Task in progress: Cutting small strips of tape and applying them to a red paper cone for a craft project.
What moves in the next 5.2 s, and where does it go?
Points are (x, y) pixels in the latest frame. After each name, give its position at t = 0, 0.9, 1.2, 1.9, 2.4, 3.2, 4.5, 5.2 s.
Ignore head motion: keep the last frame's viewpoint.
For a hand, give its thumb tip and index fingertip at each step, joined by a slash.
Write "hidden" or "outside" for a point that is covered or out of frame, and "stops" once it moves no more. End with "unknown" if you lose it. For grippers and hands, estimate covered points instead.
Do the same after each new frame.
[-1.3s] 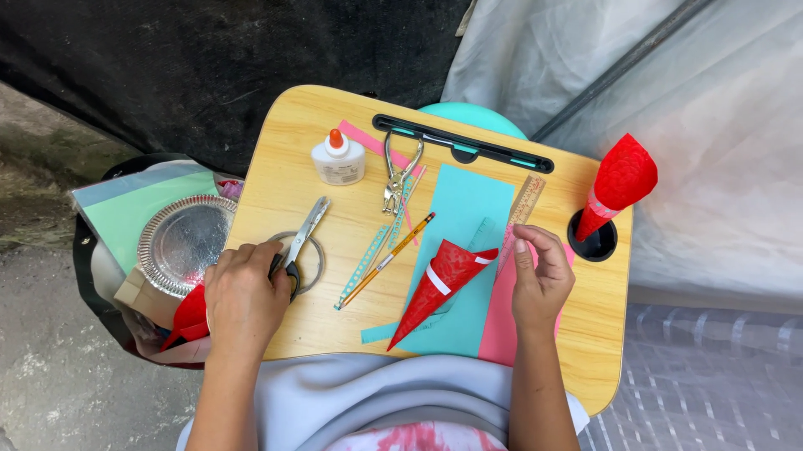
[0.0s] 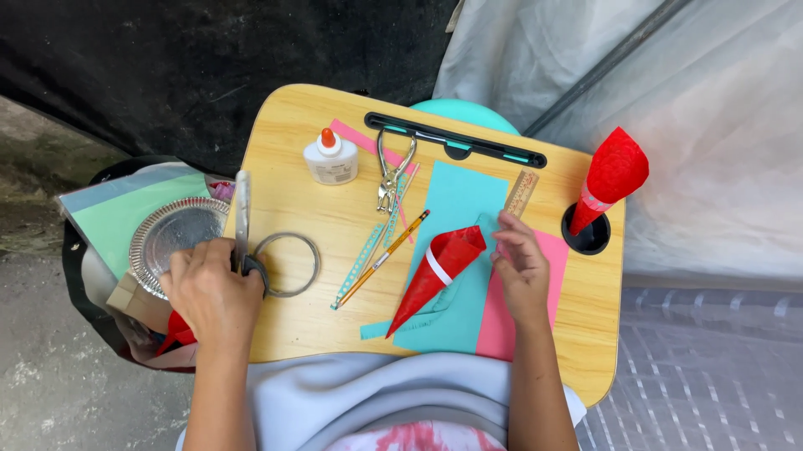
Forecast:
black-handled scissors: (242, 241) (316, 260) (313, 263) (329, 272) (340, 275) (321, 293) (315, 265) (326, 264)
roll of white tape: (285, 264) (366, 285) (364, 289) (374, 297) (378, 301) (383, 273) stops
left hand: (246, 271)/(237, 247) (333, 264)/(324, 268) (329, 269)/(321, 272) (355, 288)/(341, 286) (368, 295)/(354, 290) (347, 310)/(330, 289) (289, 290)/(309, 255) (299, 287)/(313, 261)
right hand: (494, 256)/(493, 239) (390, 300)/(400, 257) (390, 305)/(394, 272) (390, 315)/(424, 252) (380, 345)/(392, 287) (379, 293)/(395, 240) (382, 287)/(389, 239) (380, 292)/(385, 244)

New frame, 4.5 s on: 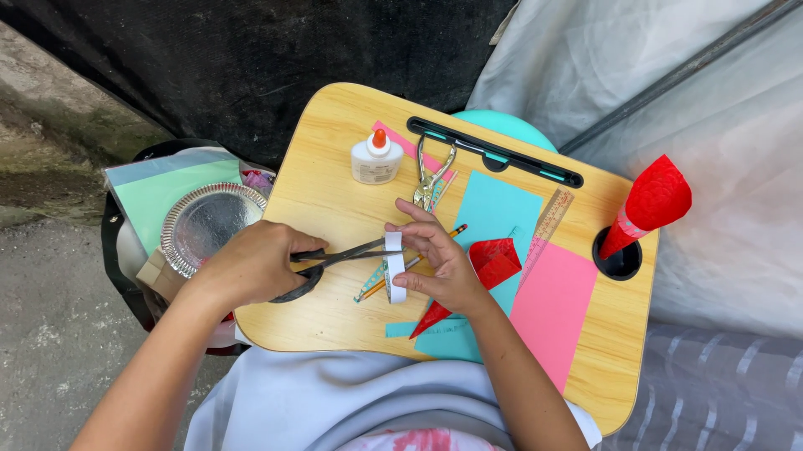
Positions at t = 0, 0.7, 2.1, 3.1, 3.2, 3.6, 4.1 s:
black-handled scissors: (326, 259) (337, 259) (330, 288) (414, 303) stops
roll of white tape: (394, 267) (392, 269) (360, 260) stops
small white tape strip: hidden hidden (387, 243) (441, 260) stops
left hand: (301, 282)/(321, 250) (311, 280)/(325, 256) (348, 328)/(330, 281) (411, 354)/(397, 295) (413, 354)/(398, 294) (410, 346)/(403, 291) (404, 348)/(404, 294)
right hand: (390, 281)/(397, 235) (388, 286)/(394, 240) (392, 268)/(399, 240) (445, 279)/(457, 253) stops

